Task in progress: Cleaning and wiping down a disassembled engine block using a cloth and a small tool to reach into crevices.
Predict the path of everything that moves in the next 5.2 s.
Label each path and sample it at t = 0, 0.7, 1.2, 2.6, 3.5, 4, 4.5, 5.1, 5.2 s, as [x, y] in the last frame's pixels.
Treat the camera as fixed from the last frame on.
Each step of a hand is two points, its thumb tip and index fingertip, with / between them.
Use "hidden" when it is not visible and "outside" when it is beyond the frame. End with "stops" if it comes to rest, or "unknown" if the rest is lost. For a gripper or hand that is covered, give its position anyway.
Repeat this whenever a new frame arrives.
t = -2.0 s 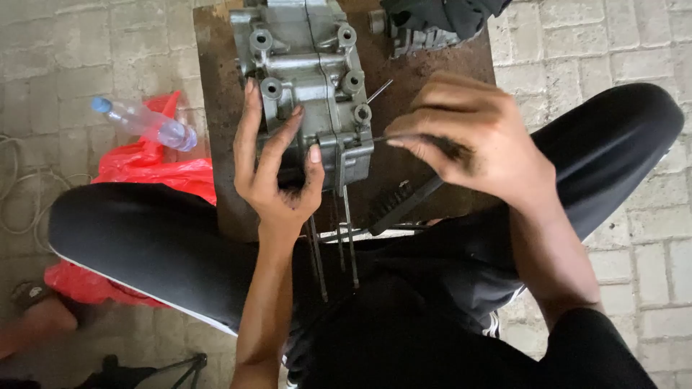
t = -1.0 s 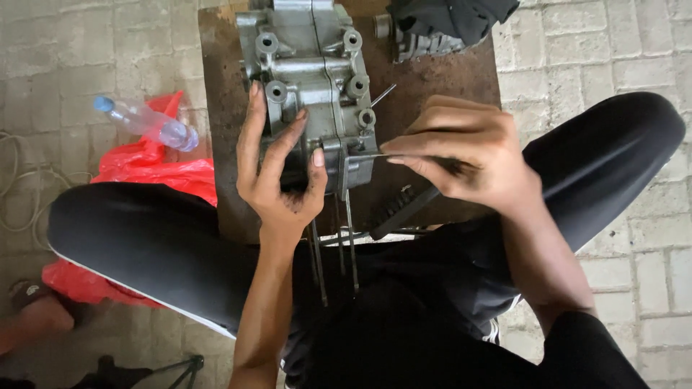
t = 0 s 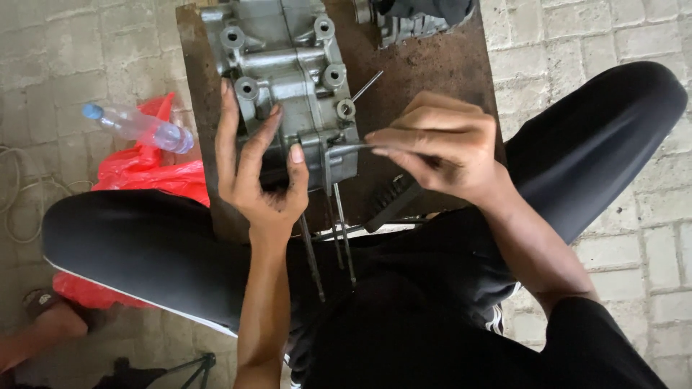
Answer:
flat metal scraper blade: [370, 146] [371, 147] [371, 143] [348, 43] [325, 40] [324, 46] [319, 52] [334, 53] [342, 41]
left hand: [298, 142]/[280, 113] [296, 141]/[280, 111] [295, 142]/[280, 112] [301, 141]/[284, 114] [302, 146]/[289, 122] stops
right hand: [376, 147]/[375, 142] [375, 147]/[374, 142] [376, 149]/[376, 139] [361, 36]/[371, 30] [345, 32]/[354, 17] [336, 42]/[346, 33] [334, 42]/[345, 36] [345, 42]/[356, 36] [367, 14]/[375, 7]

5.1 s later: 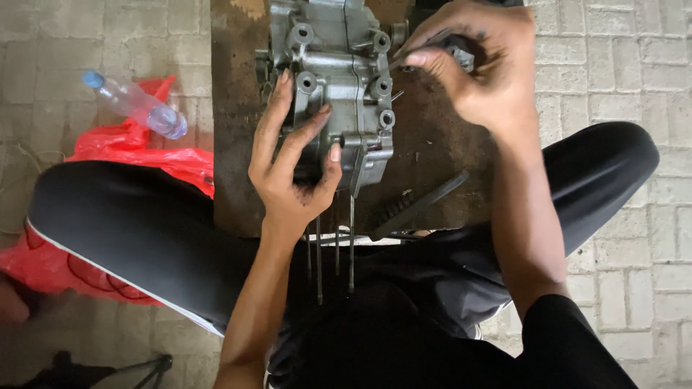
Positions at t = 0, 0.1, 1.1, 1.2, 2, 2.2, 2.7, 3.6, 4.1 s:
flat metal scraper blade: [402, 59] [411, 50] [412, 129] [412, 135] stops
long metal flat-tip rod: [397, 96] [397, 96] [402, 72] [403, 69] [463, 22] [442, 33] [435, 37] [417, 31] [404, 44]
right hand: [396, 52]/[409, 48] [422, 30]/[433, 25] [411, 103]/[387, 69] [421, 86]/[409, 60] [432, 27]/[412, 43] [412, 38]/[410, 66] [390, 47]/[406, 62] [385, 43]/[396, 45] [364, 66]/[382, 74]

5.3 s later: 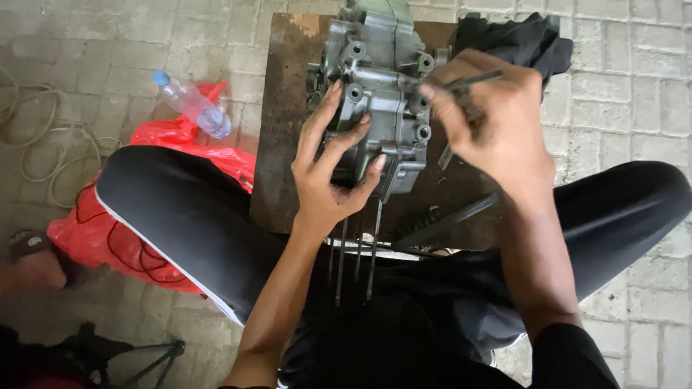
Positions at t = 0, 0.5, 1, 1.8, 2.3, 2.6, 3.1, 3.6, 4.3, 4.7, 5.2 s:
long metal flat-tip rod: [458, 83] [454, 88] [444, 100] [465, 78] [458, 82] [453, 88] [456, 97] [447, 97] [456, 86] stops
right hand: [421, 88]/[432, 94] [421, 91]/[445, 125] [418, 108]/[431, 108] [437, 79]/[465, 117] [428, 85]/[449, 107] [422, 89]/[449, 119] [422, 105]/[438, 114] [420, 109]/[449, 126] [427, 88]/[446, 118] [426, 88]/[465, 125] [423, 85]/[443, 106]

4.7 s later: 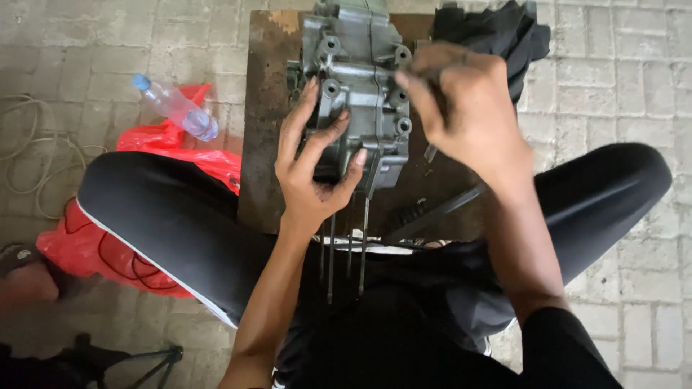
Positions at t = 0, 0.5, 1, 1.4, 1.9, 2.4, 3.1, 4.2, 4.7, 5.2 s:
long metal flat-tip rod: [430, 71] [439, 75] [438, 76] [452, 69] [451, 66] [475, 48] [476, 50] [436, 117] [418, 152] [418, 152]
black cloth: [494, 32] [494, 32] [494, 32] [494, 32] [494, 32] [494, 32] [494, 32] [494, 32] [487, 43] [480, 53]
left hand: [363, 148]/[351, 125] [365, 146]/[351, 123] [364, 147]/[350, 122] [363, 149]/[349, 121] [362, 151]/[350, 122] [361, 151]/[323, 106] [362, 152]/[315, 107] [360, 153]/[322, 110] stops
right hand: [402, 79]/[443, 114] [399, 76]/[420, 96] [396, 87]/[434, 109] [397, 73]/[405, 73] [400, 74]/[416, 89] [431, 47]/[433, 54] [430, 47]/[438, 53] [434, 138]/[440, 125] unknown

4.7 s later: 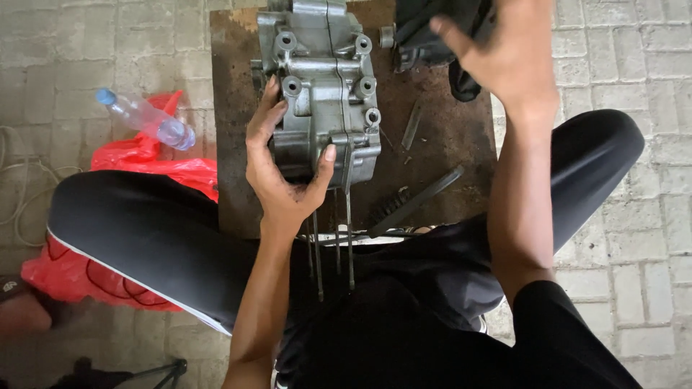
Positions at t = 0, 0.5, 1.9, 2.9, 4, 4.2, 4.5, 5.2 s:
black cloth: [453, 19] [445, 28] [347, 43] [391, 64] [329, 156] [320, 145] [317, 142] [356, 129]
left hand: [330, 144]/[284, 107] [330, 145]/[282, 105] [328, 142]/[281, 104] [329, 143]/[281, 105] [308, 148]/[290, 110] [309, 153]/[290, 112] [305, 158]/[288, 110] [300, 133]/[292, 113]

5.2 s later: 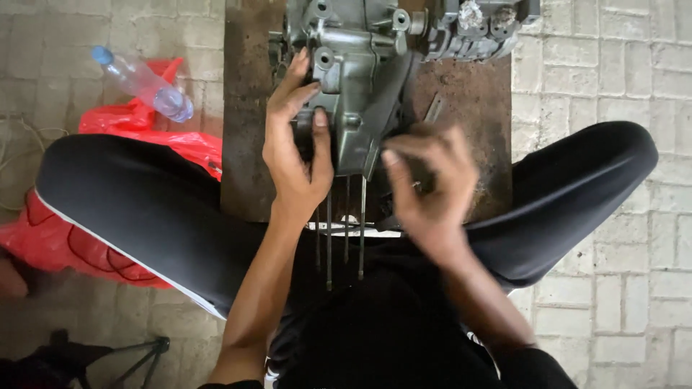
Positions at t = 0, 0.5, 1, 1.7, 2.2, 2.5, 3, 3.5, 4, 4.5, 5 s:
black cloth: [391, 113] [409, 149] [400, 165] [408, 128] [408, 122] [397, 167] [405, 97] [400, 88] [405, 104] [381, 70] [373, 75]
left hand: [323, 112]/[319, 90] [322, 113]/[319, 88] [321, 114]/[317, 91] [322, 113]/[318, 90] [320, 116]/[316, 92] [320, 114]/[315, 91] [319, 116]/[315, 92] [319, 116]/[313, 93] [319, 114]/[313, 91] [316, 113]/[302, 96] [320, 117]/[302, 97]
right hand: [389, 150]/[393, 143] [380, 175]/[387, 165] [385, 183]/[386, 183] [392, 152]/[395, 145] [391, 149]/[393, 138] [380, 189]/[381, 181] [345, 174]/[374, 118] [333, 163]/[374, 94] [342, 191]/[382, 125] [298, 171]/[347, 67] [333, 180]/[345, 118]

